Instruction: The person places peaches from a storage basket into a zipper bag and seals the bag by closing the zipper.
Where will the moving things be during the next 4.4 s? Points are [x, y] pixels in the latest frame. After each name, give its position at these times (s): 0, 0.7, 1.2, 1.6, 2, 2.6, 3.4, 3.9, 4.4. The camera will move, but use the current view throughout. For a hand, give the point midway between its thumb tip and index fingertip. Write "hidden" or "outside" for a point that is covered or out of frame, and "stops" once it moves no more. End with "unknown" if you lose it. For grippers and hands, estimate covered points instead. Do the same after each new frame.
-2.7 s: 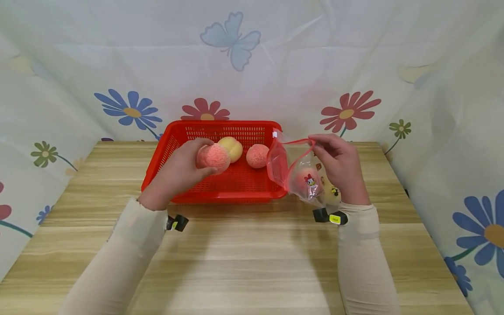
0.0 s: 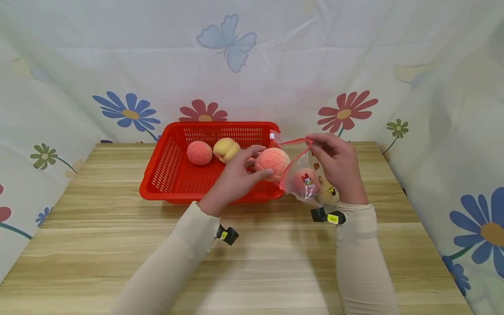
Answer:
clear zipper bag with red seal: [303, 171] [302, 173] [301, 173] [303, 172] [320, 161] [329, 160] [313, 162] [302, 166] [298, 169]
pink and cream peach: [272, 164] [304, 190] [304, 190] [304, 190] [303, 182] [328, 198] [319, 193] [309, 197] [304, 200]
left hand: [267, 161] [260, 155] [263, 148] [274, 148] [299, 123] [306, 118] [286, 121] [271, 128] [266, 131]
right hand: [302, 141] [302, 141] [304, 141] [311, 139] [348, 124] [361, 124] [331, 123] [313, 129] [306, 131]

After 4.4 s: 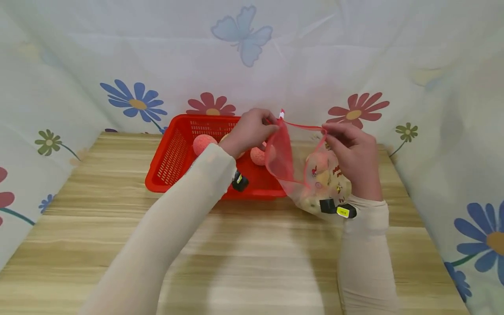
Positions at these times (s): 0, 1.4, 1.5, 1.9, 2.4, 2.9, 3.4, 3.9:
left hand: [276, 129] [260, 133] [257, 132] [245, 131] [239, 131] [237, 135] [238, 143] [240, 145]

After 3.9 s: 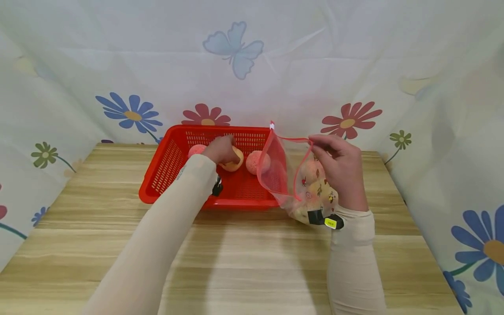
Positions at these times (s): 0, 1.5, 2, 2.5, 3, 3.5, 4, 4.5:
yellow peach with a blush: [232, 158] [236, 155] [241, 156] [250, 161] [258, 171] [266, 176] [278, 183] [286, 189]
left hand: [235, 153] [238, 152] [241, 152] [249, 157] [258, 164] [265, 169] [276, 175] [280, 172]

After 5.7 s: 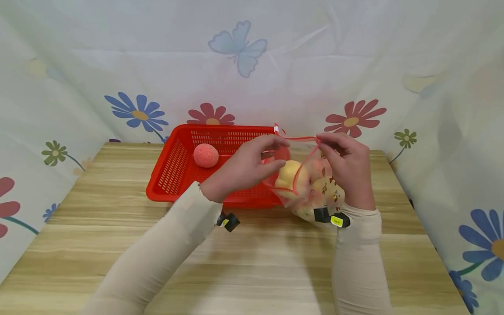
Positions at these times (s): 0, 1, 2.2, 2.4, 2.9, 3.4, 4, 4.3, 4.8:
yellow peach with a blush: [291, 178] [302, 173] stops
left hand: [280, 157] [279, 154] [242, 138] [237, 136] [223, 133] [216, 134] [212, 147] [212, 152] [211, 151]

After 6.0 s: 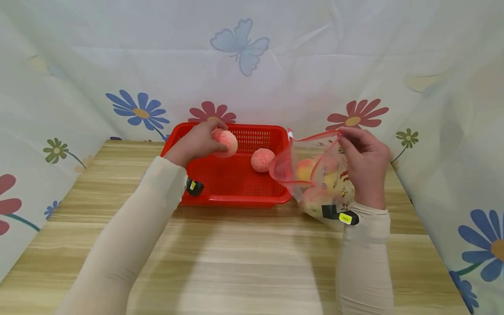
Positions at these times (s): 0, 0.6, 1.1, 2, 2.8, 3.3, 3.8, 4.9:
pink and cream peach: [224, 144] [233, 146] [240, 150] [256, 157] [275, 165] [282, 168] [299, 173] [308, 183]
left hand: [223, 140] [232, 144] [239, 148] [253, 156] [272, 160] [277, 161] [285, 159] [289, 146]

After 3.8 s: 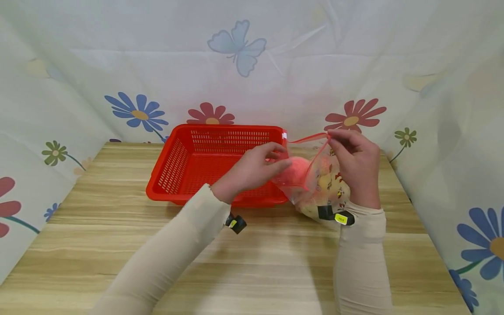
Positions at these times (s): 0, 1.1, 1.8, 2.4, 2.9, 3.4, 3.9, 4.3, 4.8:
clear zipper bag with red seal: [311, 178] [313, 178] [319, 179] [345, 175] [334, 178] [320, 175] [311, 178] [318, 176] [321, 173]
pink and cream peach: hidden hidden hidden [353, 215] [333, 217] [323, 217] [323, 216] [320, 212] [326, 202]
yellow peach with a blush: hidden hidden [311, 172] [312, 178] [310, 169] [312, 165] [304, 169] [304, 164] [318, 158]
pink and cream peach: [296, 172] [306, 182] [311, 193] [348, 182] [332, 190] [316, 191] [302, 196] [304, 186] [308, 177]
left hand: [283, 159] [288, 146] [289, 136] [304, 117] [306, 117] [305, 117] [278, 156] [277, 143] [277, 136]
right hand: [322, 136] [325, 138] [326, 202] [406, 169] [371, 203] [334, 156] [338, 157] [354, 143] [353, 132]

